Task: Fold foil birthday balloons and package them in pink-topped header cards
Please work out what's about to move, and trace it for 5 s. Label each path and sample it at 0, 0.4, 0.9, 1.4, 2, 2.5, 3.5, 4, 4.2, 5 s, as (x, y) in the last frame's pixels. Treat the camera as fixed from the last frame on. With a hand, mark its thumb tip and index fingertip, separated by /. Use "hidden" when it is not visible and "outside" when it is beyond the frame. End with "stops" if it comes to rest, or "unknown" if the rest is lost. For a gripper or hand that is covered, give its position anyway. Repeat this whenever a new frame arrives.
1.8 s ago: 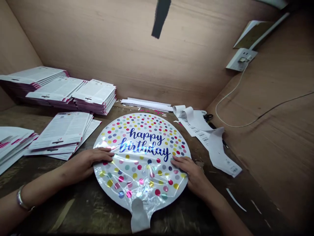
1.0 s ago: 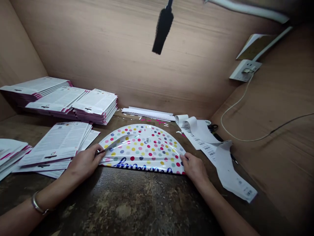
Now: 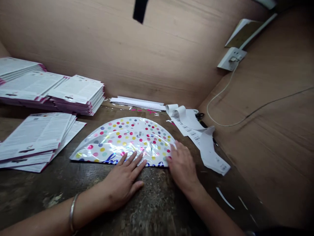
polka-dot happy birthday foil balloon: (129, 143) (128, 143) (135, 144) (135, 142) (135, 139) (147, 167) (126, 180) (128, 151) (127, 154) (123, 160)
left hand: (144, 183)/(149, 162) (144, 183)/(149, 161) (90, 177)/(76, 158) (139, 169)/(141, 160) (137, 167)/(141, 158) (128, 174)/(135, 170) (95, 171)/(101, 170) (97, 165)/(100, 164) (96, 170)/(102, 169) (87, 185)/(99, 178)
right hand: (166, 160)/(166, 152) (178, 169)/(178, 153) (160, 173)/(157, 157) (174, 170)/(166, 160) (183, 171)/(171, 160) (162, 225)/(149, 187) (157, 171)/(152, 170) (153, 153)/(156, 161) (154, 154)/(155, 160) (154, 162)/(155, 166)

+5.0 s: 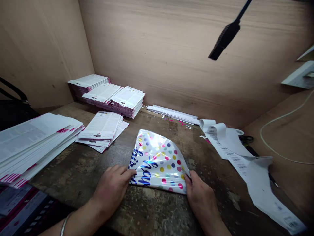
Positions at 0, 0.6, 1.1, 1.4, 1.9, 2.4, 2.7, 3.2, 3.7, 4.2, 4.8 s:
polka-dot happy birthday foil balloon: (157, 164) (161, 164) (157, 166) (157, 167) (153, 167) (172, 148) (172, 170) (163, 185) (163, 170) (167, 180) (166, 177)
left hand: (130, 175)/(138, 172) (152, 170)/(152, 154) (145, 179)/(147, 161) (144, 183)/(146, 164) (137, 155)/(130, 145) (161, 141)/(163, 138) (147, 160)/(150, 158) (135, 178)/(139, 179) (138, 168)/(135, 173) (131, 176)/(137, 179) (136, 166)/(134, 167)
right hand: (186, 176)/(187, 180) (184, 176)/(186, 181) (185, 172)/(187, 175) (183, 171)/(183, 159) (164, 183)/(158, 169) (191, 149)/(188, 137) (205, 188)/(196, 186) (187, 206)/(173, 195) (186, 185)/(183, 187) (183, 224)/(183, 186) (182, 187)/(180, 193)

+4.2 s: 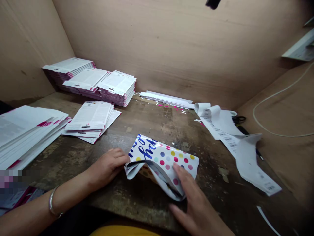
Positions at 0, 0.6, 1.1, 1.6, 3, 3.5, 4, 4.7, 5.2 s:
polka-dot happy birthday foil balloon: (161, 164) (160, 161) (160, 160) (163, 159) (150, 173) (153, 163) (155, 154) (157, 156) (158, 150)
left hand: (125, 164)/(132, 166) (130, 153)/(128, 154) (135, 152)/(140, 148) (156, 162)/(157, 145) (137, 173)/(145, 170) (134, 169)/(143, 169) (139, 161)/(140, 164) (143, 160)/(151, 158) (153, 163)/(157, 157)
right hand: (177, 200)/(177, 167) (176, 168)/(174, 174) (176, 169)/(175, 171) (170, 159)/(172, 146) (161, 192)/(153, 168) (162, 182)/(155, 167) (167, 170)/(161, 170) (166, 167)/(160, 157) (163, 173)/(160, 152)

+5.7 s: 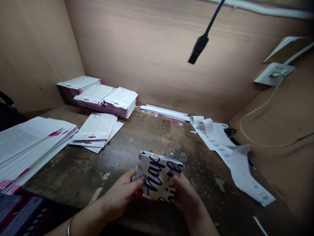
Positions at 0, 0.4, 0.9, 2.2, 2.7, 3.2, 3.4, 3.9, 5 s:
polka-dot happy birthday foil balloon: (158, 178) (148, 187) (144, 185) hidden hidden hidden (194, 181) (160, 180) (170, 181)
white pink-topped card envelope: (27, 138) (27, 138) (27, 138) (0, 143) (5, 127) (145, 179) (149, 176) (138, 166) (147, 176)
left hand: (150, 178)/(153, 177) (140, 155)/(136, 159) (129, 177)/(127, 172) (9, 153)/(11, 153) (1, 139)/(12, 133) (135, 206)/(149, 163) (139, 203)/(152, 160) (140, 197)/(151, 160) (140, 204)/(154, 161)
right hand: (173, 175)/(160, 164) (160, 176)/(155, 172) (153, 180)/(153, 174) unknown

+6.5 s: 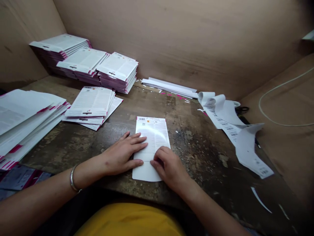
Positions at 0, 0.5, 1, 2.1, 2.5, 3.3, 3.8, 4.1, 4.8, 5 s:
left hand: (141, 164)/(150, 146) (142, 167)/(149, 144) (142, 166)/(149, 144) (140, 164)/(150, 144) (141, 163)/(150, 142) (139, 163)/(149, 143) (139, 162)/(149, 141) (139, 174)/(149, 147) (142, 169)/(140, 172) (141, 162)/(139, 152)
right hand: (154, 160)/(155, 163) (148, 161)/(144, 161) (152, 164)/(147, 166) (147, 157)/(147, 160) (160, 157)/(155, 146) (173, 181)/(169, 159) (170, 179)/(174, 154) (171, 177)/(160, 163) (161, 170)/(159, 173) (162, 163)/(167, 161)

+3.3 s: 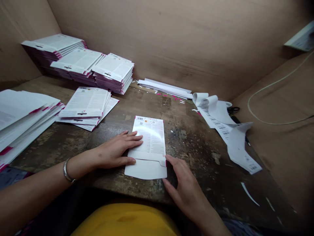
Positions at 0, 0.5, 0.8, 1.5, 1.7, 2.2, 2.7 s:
left hand: (134, 162)/(144, 142) (134, 162)/(144, 141) (134, 173)/(144, 147) (137, 168)/(135, 171) (136, 162)/(134, 152) (135, 161)/(133, 140) (150, 160)/(150, 150)
right hand: (167, 179)/(164, 157) (164, 177)/(168, 153) (165, 175)/(155, 162) (156, 168)/(154, 172) (156, 162)/(162, 160) (154, 156)/(159, 152) (169, 162)/(165, 156)

